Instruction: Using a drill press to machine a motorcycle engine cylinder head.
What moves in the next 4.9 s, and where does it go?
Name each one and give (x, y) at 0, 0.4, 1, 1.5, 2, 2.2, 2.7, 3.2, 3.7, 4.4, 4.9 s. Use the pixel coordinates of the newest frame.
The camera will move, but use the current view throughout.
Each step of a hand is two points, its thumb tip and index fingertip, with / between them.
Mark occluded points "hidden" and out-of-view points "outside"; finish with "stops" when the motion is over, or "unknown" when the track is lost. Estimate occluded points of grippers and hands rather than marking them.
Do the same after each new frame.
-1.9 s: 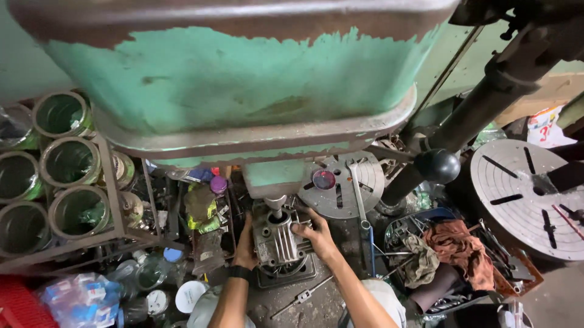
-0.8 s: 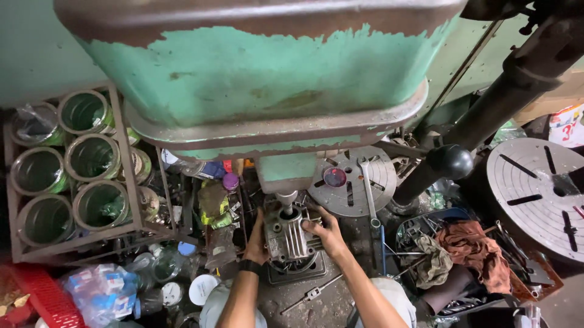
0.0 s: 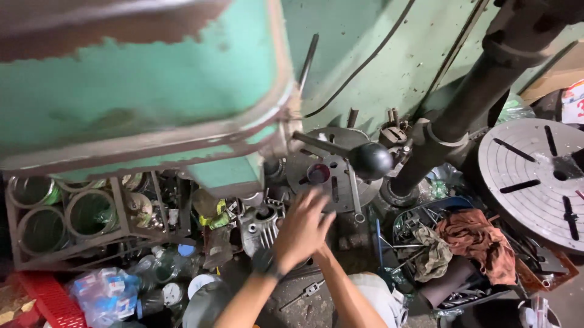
finned metal cylinder head: (262, 233) (257, 232) (250, 232) (265, 212) (273, 228) (273, 229) (271, 231) stops
left hand: (332, 217)/(324, 200) (323, 187)/(319, 165) (320, 174)/(311, 161) (255, 221)/(299, 217) (237, 208)/(246, 202) (243, 208)/(262, 203) stops
right hand: (289, 225)/(294, 207) (285, 217)/(289, 212) (295, 205)/(295, 196) (301, 210)/(296, 199) (288, 216)/(290, 199) (289, 216)/(290, 199) (286, 219)/(287, 200) (288, 218)/(289, 202) (285, 219)/(288, 201) stops

